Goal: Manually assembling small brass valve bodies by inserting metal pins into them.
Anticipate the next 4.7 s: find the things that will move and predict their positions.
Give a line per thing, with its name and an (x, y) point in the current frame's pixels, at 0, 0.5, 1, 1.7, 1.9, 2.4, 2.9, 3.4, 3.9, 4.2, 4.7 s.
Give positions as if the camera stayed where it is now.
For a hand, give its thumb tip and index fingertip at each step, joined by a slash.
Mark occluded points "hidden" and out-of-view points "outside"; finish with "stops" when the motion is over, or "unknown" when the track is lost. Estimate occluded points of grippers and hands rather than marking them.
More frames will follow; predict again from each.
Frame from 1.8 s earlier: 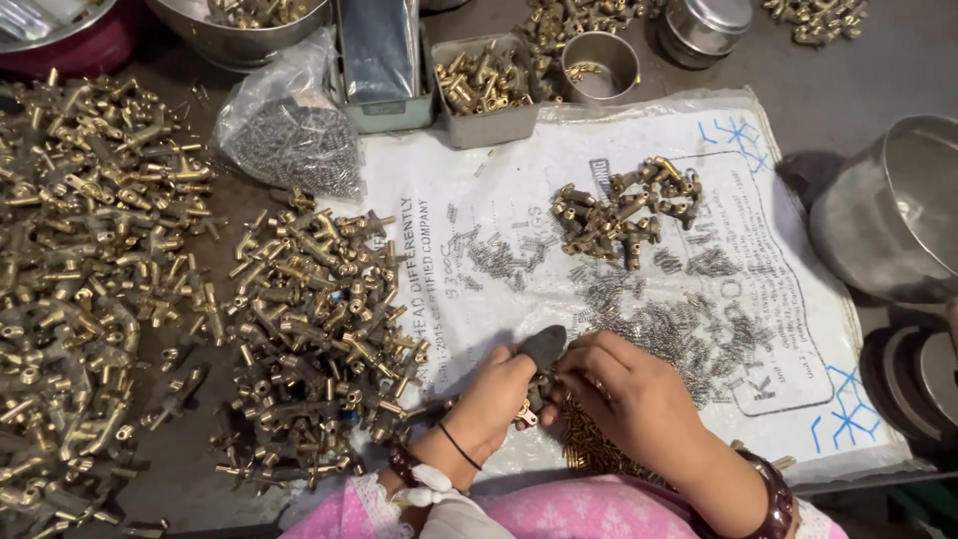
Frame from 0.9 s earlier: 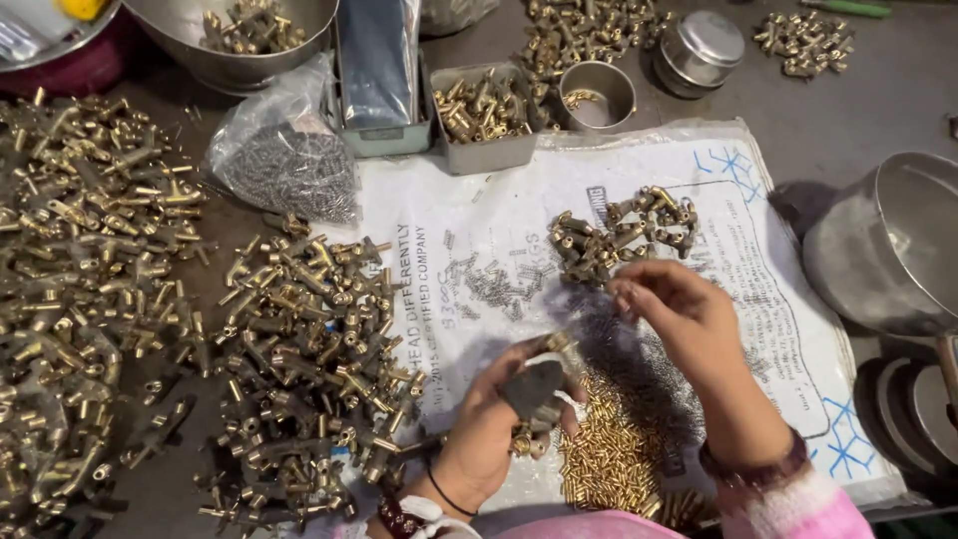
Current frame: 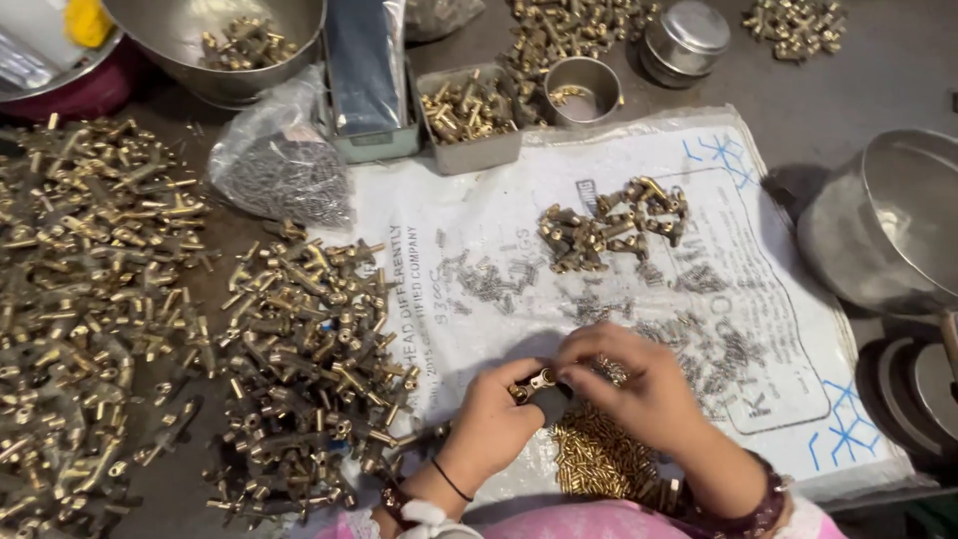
handful of brass valve bodies: (531, 385) (544, 383) (420, 348) (299, 291) (398, 312) (517, 393) (540, 406) (544, 371) (545, 336) (521, 333) (550, 350)
left hand: (555, 398)/(562, 369) (563, 398)/(567, 373) (428, 347)/(439, 307) (308, 306)/(306, 256) (422, 328)/(434, 279) (530, 416)/(535, 381) (544, 432)/(560, 403) (548, 397)/(576, 373) (547, 360)/(572, 337) (527, 359)/(555, 324) (554, 378)/(567, 350)
right hand: (575, 368)/(569, 351) (636, 379)/(629, 376) (659, 511)/(644, 480) (656, 482)/(647, 457) (597, 400)/(594, 378) (556, 400)/(548, 383) (587, 425)/(583, 412) (706, 423)/(691, 393) (665, 439)/(661, 415) (609, 402)/(604, 385) (621, 350)/(615, 336)

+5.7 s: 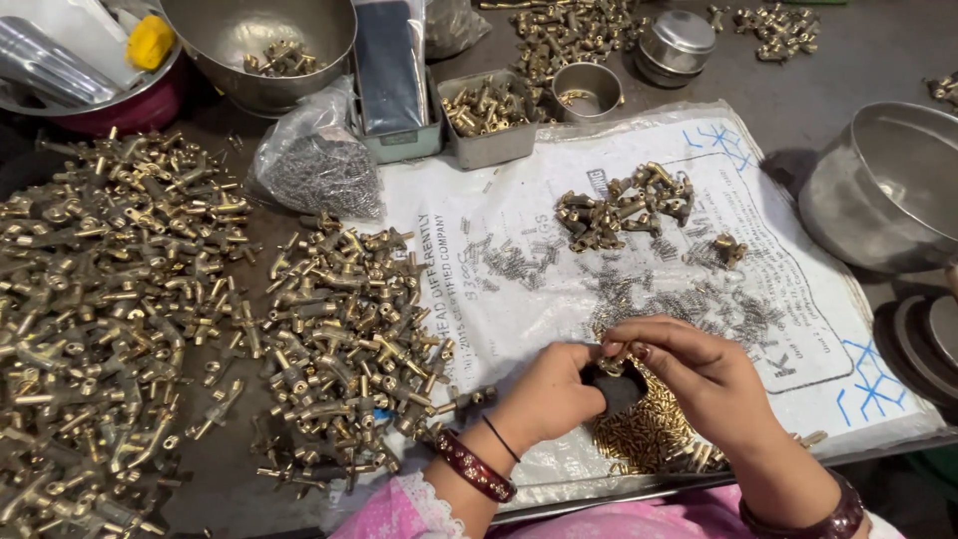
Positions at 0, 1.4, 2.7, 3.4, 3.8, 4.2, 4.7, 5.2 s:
handful of brass valve bodies: (611, 364) (570, 354) (571, 356) (566, 354) (602, 389) (577, 382) (547, 325) (602, 369)
brass valve body: (728, 249) (728, 249) (700, 260) hidden hidden hidden hidden hidden
left hand: (610, 398)/(620, 382) (568, 314)/(585, 351) (574, 362)/(597, 341) (579, 365)/(577, 344) (613, 408)/(622, 373) (590, 410)/(609, 378) (565, 343)/(576, 319) (604, 395)/(613, 362)
right hand: (642, 358)/(615, 338) (618, 361)/(620, 347) (711, 280)/(711, 269) (627, 280)/(622, 263) (646, 389)/(646, 376) (765, 416)/(770, 399) (721, 395)/(731, 377) (644, 352)/(632, 339)

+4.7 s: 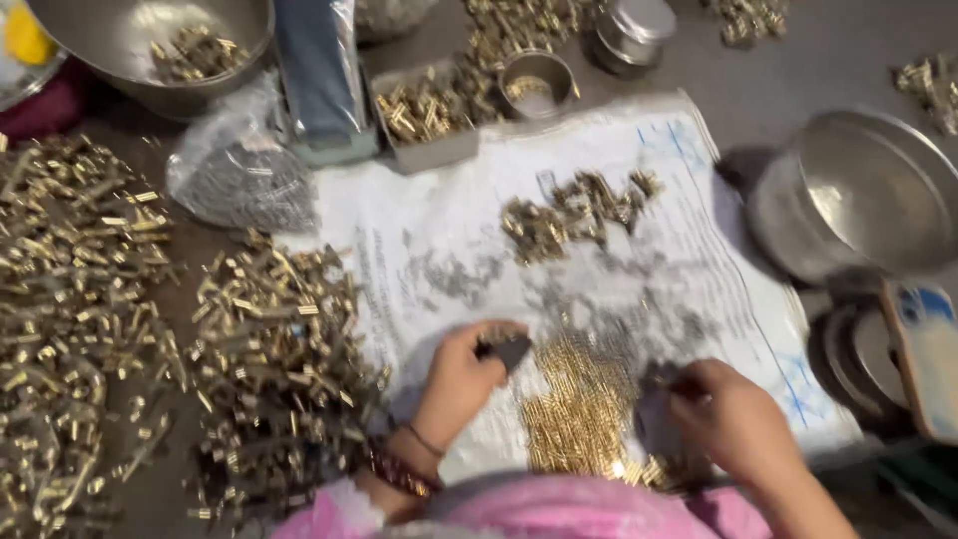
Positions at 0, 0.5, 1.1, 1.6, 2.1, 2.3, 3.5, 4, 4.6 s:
handful of brass valve bodies: (498, 335) (549, 385) (538, 387) (498, 377) (510, 380) (511, 385) (506, 368) (517, 343) (513, 361)
left hand: (516, 354)/(528, 329) (548, 413)/(561, 378) (554, 401)/(566, 387) (499, 332)/(526, 374) (501, 344)/(525, 365) (504, 351)/(527, 353) (517, 359)/(528, 360) (528, 369)/(542, 348) (526, 379)/(537, 362)
right hand: (670, 402)/(683, 382) (593, 368)/(582, 353) (554, 384)/(549, 364) (552, 369)/(546, 356) (542, 358)/(541, 344) (527, 377)/(529, 362) (641, 221)/(649, 209) (549, 284)/(550, 271) (562, 281)/(566, 268)

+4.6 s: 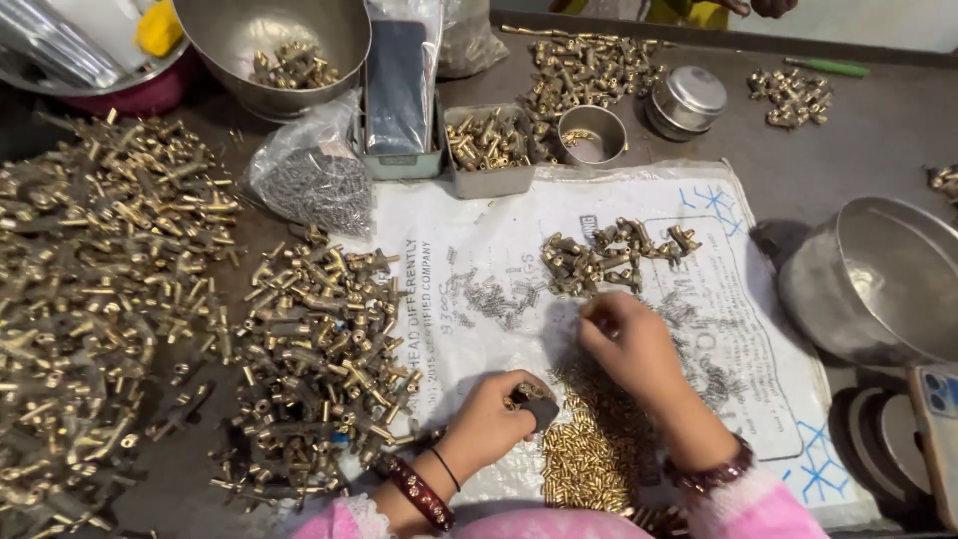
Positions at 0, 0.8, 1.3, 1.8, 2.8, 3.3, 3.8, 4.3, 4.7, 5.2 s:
handful of brass valve bodies: (525, 395) (537, 412) (507, 375) (541, 418) (539, 450) (529, 435) (513, 414) (510, 405) (523, 422) (525, 426)
left hand: (537, 415)/(549, 400) (545, 432)/(560, 412) (519, 396)/(536, 376) (554, 435)/(562, 422) (557, 413)/(543, 448) (545, 400)/(561, 419) (518, 365)/(539, 401) (514, 353)/(536, 394) (529, 368)/(551, 385) (528, 382)/(545, 394)
right hand: (583, 325)/(587, 313) (565, 415)/(557, 401) (696, 507)/(705, 492) (613, 392)/(611, 381) (566, 448)/(567, 424) (606, 389)/(596, 368) (600, 397)/(592, 380) (564, 404)/(568, 391) (555, 413)/(557, 400) (559, 417)/(561, 401)

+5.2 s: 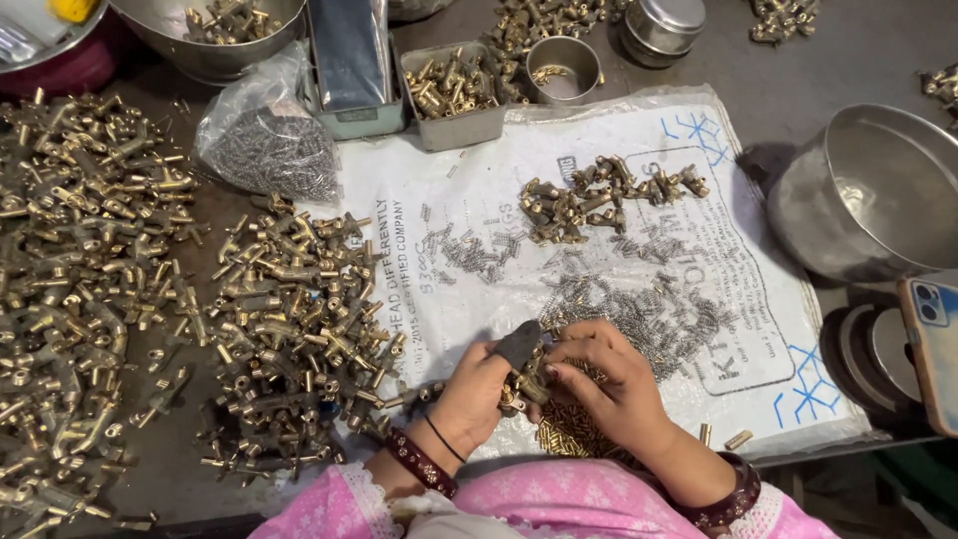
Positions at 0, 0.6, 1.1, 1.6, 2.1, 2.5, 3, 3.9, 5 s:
handful of brass valve bodies: (524, 385) (494, 349) hidden hidden hidden hidden hidden hidden hidden
small pile of brass valve bodies: (605, 199) (605, 199) (605, 199) (587, 197) (559, 203) stops
left hand: (523, 340)/(542, 351) (508, 315)/(513, 335) (511, 320)/(508, 286) (516, 353)/(536, 333) (523, 354)/(545, 340) (550, 344)/(577, 317) (552, 349)/(563, 332) (528, 350)/(548, 333) (523, 356)/(531, 304)
right hand: (557, 373)/(557, 356) (555, 383)/(553, 367) (569, 367)/(567, 353) (653, 145)/(650, 148) (646, 236)/(641, 225) (615, 270)/(617, 231) (613, 199)/(605, 181) (684, 212)/(692, 195) (602, 249)/(604, 242)

